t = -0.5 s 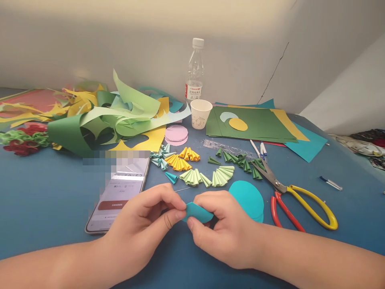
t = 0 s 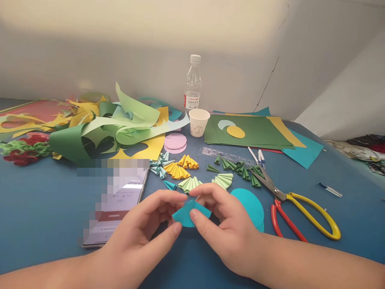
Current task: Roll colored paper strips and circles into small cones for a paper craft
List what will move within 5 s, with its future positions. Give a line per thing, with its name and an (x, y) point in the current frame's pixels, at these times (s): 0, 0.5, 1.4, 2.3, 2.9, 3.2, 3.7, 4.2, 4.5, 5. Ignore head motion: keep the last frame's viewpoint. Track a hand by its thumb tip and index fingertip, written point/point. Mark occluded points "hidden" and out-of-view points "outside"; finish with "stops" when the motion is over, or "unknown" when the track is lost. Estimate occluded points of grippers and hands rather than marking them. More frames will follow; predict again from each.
teal paper circle: (190, 214) (188, 219) (187, 222) (188, 220) (187, 211) (184, 211) (185, 222) (191, 227) (190, 228) (187, 222)
left hand: (180, 219)/(186, 205) (180, 214)/(186, 211) (179, 220)/(188, 217) (190, 232)/(190, 212) (190, 233)/(185, 203) (191, 232)/(182, 202) (196, 239)/(176, 216) (194, 250)/(192, 210) (197, 249)/(182, 217) (193, 235)/(188, 232)
right hand: (192, 213)/(187, 201) (193, 220)/(182, 210) (187, 217)/(181, 213) (187, 212)/(192, 209) (186, 217)/(184, 204) (186, 223)/(181, 206) (187, 227)/(187, 220) (191, 232)/(199, 230) (192, 236)/(199, 236) (197, 219)/(192, 235)

